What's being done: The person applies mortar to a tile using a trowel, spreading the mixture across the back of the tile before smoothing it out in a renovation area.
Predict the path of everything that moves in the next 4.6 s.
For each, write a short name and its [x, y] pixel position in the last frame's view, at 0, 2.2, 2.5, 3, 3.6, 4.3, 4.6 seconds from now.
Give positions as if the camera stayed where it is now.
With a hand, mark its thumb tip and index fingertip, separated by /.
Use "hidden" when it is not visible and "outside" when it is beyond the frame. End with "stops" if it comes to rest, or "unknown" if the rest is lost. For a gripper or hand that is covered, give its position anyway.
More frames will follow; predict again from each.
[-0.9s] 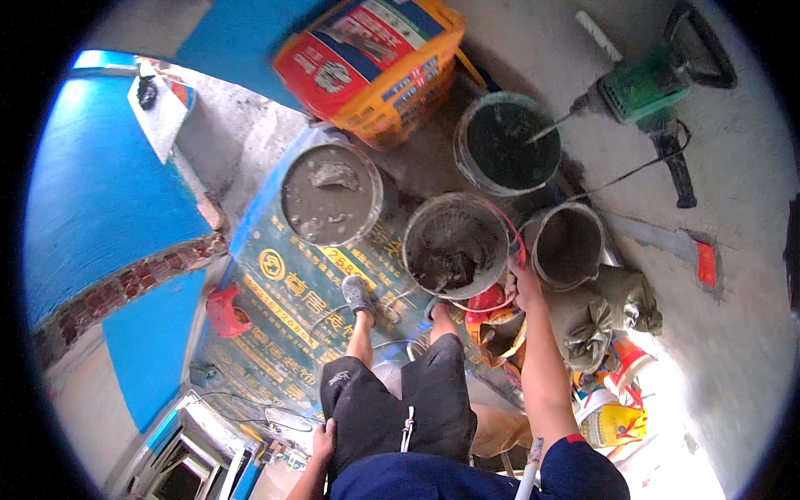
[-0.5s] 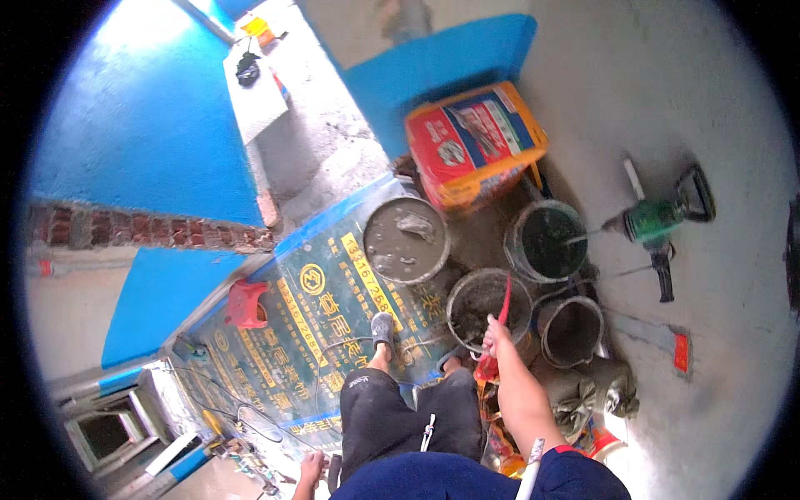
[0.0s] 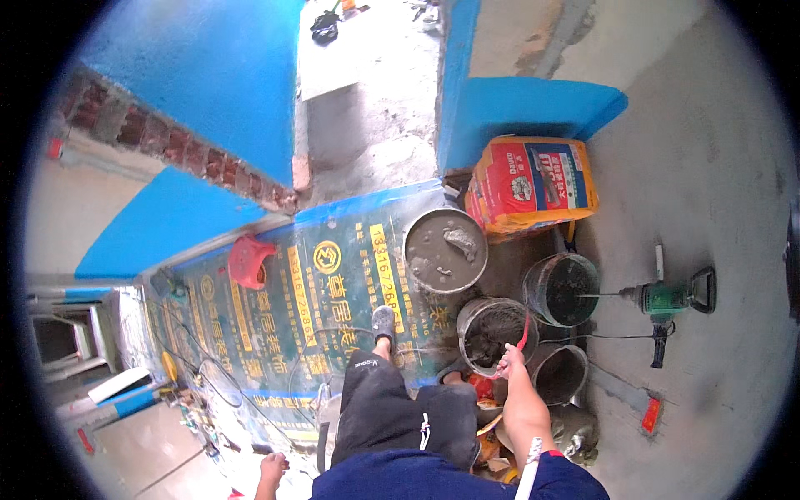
white mortar bucket with red handle: [496, 335] [336, 243] [337, 246] [369, 148] [437, 44] [444, 36] [440, 37]
left hand: [282, 456]/[285, 459] [146, 306]/[137, 301] [158, 283]/[153, 288] [196, 123]/[194, 129] [233, 89]/[232, 99] [272, 16]/[270, 28] [268, 19]/[267, 25]
right hand: [507, 342]/[510, 353] [321, 260]/[332, 265] [325, 253]/[335, 258] [376, 137]/[385, 144] [427, 41]/[432, 45] [444, 33]/[447, 37] [439, 48]/[439, 55]

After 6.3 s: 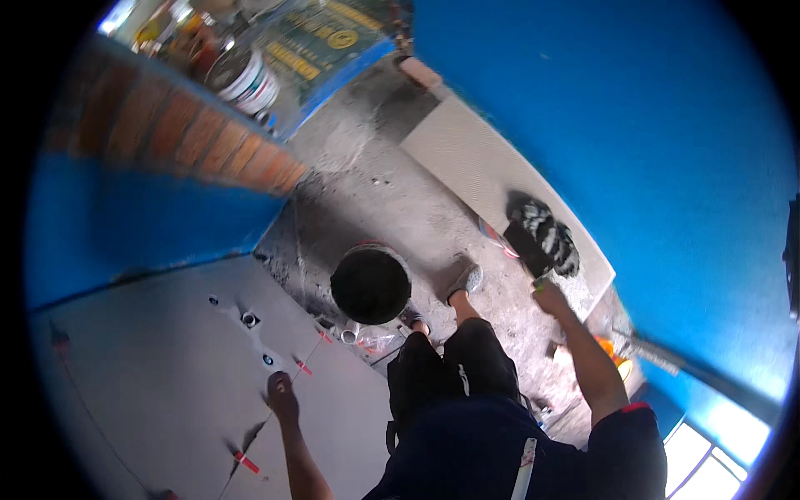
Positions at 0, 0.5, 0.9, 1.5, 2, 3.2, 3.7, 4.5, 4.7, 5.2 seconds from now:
trowel with green handle: [531, 256] [373, 270] [376, 301] [367, 298] [370, 299] [481, 245] [372, 276] [360, 294] [369, 291] [533, 282]
left hand: [285, 376]/[285, 376] [428, 360]/[412, 366] [414, 362]/[399, 367] [415, 361]/[400, 366] [425, 360]/[409, 363] [430, 356]/[416, 359] [424, 361]/[410, 366] [418, 364]/[403, 366] [420, 361]/[406, 362] [422, 353]/[409, 357]
right hand: [533, 293]/[536, 282] [391, 278]/[394, 276] [382, 317]/[387, 316] [384, 306]/[387, 299] [388, 313]/[389, 304] [479, 268]/[482, 262] [393, 283]/[395, 279] [373, 316]/[376, 312] [385, 316]/[384, 312] [534, 315]/[535, 305]

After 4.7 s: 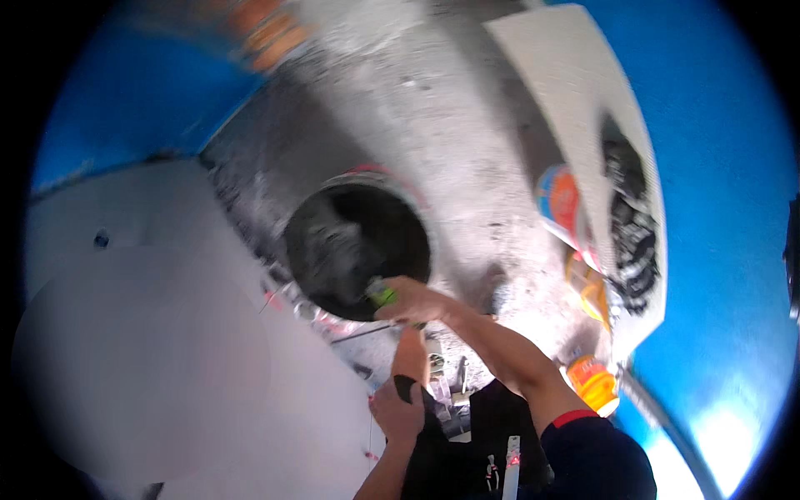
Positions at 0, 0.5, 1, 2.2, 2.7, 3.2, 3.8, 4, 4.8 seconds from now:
trowel with green handle: [355, 271] [622, 325] [649, 335] [352, 270] [348, 273] [480, 261] [623, 188] [646, 279] [625, 257]
left hand: [414, 388]/[390, 382] [419, 375]/[396, 374] [426, 377]/[403, 375] [414, 389]/[392, 385] [413, 390]/[389, 386] [414, 374]/[388, 371] [419, 365]/[387, 361] [444, 334]/[411, 323] [516, 300]/[539, 271]
right hand: [375, 319]/[373, 308] [608, 372]/[609, 353] [616, 356]/[623, 354] [357, 293]/[366, 293] [367, 306]/[374, 292] [490, 330]/[488, 311] [597, 243]/[596, 239] [631, 309]/[626, 316] [604, 286]/[603, 297]

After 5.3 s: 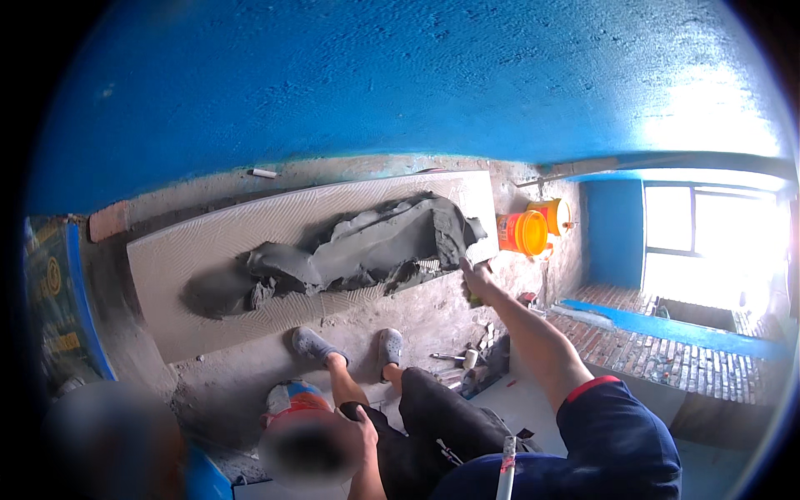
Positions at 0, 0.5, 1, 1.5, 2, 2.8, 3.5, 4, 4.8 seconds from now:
trowel with green handle: [460, 252] [386, 279] [400, 277] [400, 277] [400, 277] [401, 277] [412, 275] [484, 237] [484, 273]
large rectangular tile: [322, 259] [322, 259] [356, 240] [337, 247] [340, 255] [315, 217] [324, 226] [332, 226] [338, 215]
left hand: [357, 411]/[334, 412] [352, 411]/[335, 412] [184, 354]/[185, 350] [192, 351]/[188, 344] [201, 356]/[196, 350] [165, 354]/[171, 364] [157, 336]/[156, 342] [158, 344]/[160, 349] [149, 337]/[150, 343]
right hand: [455, 262]/[460, 276] [400, 306]/[416, 306] [484, 258]/[468, 264] [479, 233]/[472, 235] [484, 232]/[476, 237] [418, 296]/[428, 279] [430, 281]/[433, 288] [484, 247]/[488, 260] [490, 285]/[483, 300]

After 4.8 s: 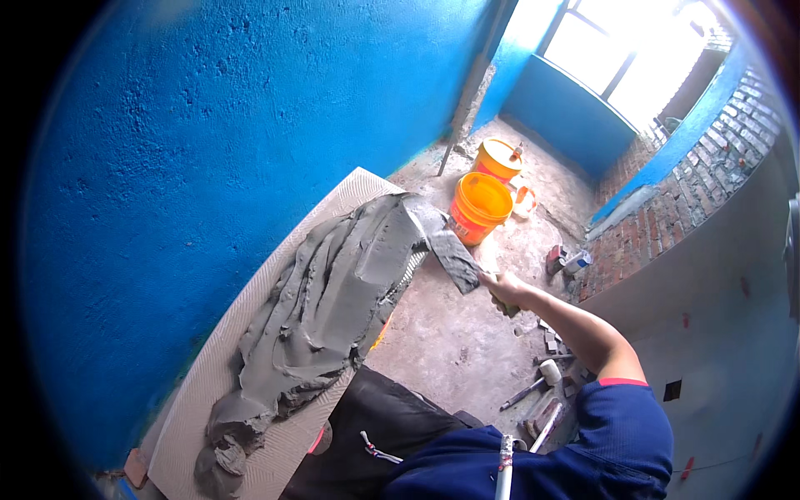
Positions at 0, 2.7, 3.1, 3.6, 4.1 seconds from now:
trowel with green handle: [459, 264] [513, 297] [420, 266] [471, 224] [444, 187]
large rectangular tile: [306, 331] [331, 277] [295, 312] [293, 318] [296, 320]
left hand: outside [193, 457]/[205, 469] [188, 494]/outside outside outside
right hand: [480, 270]/[491, 292] [484, 333]/[487, 334] [434, 304]/[443, 300] [475, 244]/[478, 259] [450, 203]/[459, 213]

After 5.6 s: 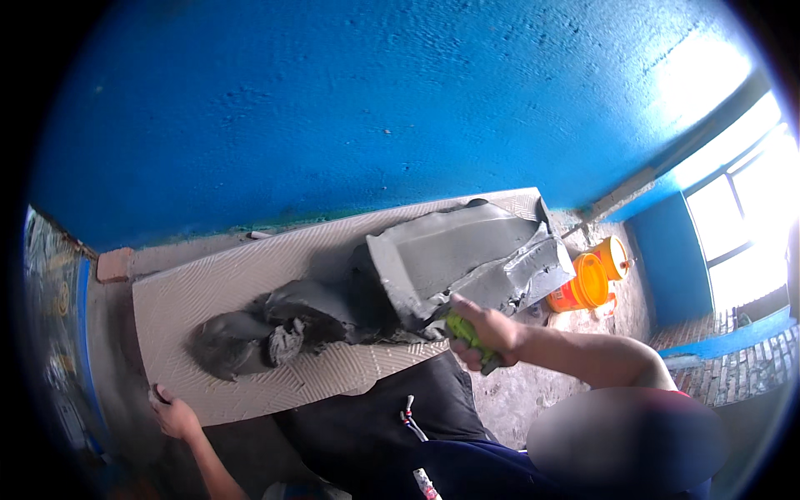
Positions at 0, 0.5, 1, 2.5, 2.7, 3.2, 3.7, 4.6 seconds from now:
trowel with green handle: [406, 290] [362, 331] [428, 335] [359, 312] [400, 279] [482, 261] [536, 238] [554, 263]
large rectangular tile: [362, 294] [347, 303] [338, 304] [328, 302] [339, 300] [349, 293] [359, 288] [371, 289]
right hand: [455, 296]/[456, 338] [408, 362]/[431, 343] [465, 363]/[448, 398] [394, 338]/[417, 312] [430, 312]/[456, 296] [505, 285]/[512, 280] [550, 263]/[562, 257] [579, 277]/[584, 280]

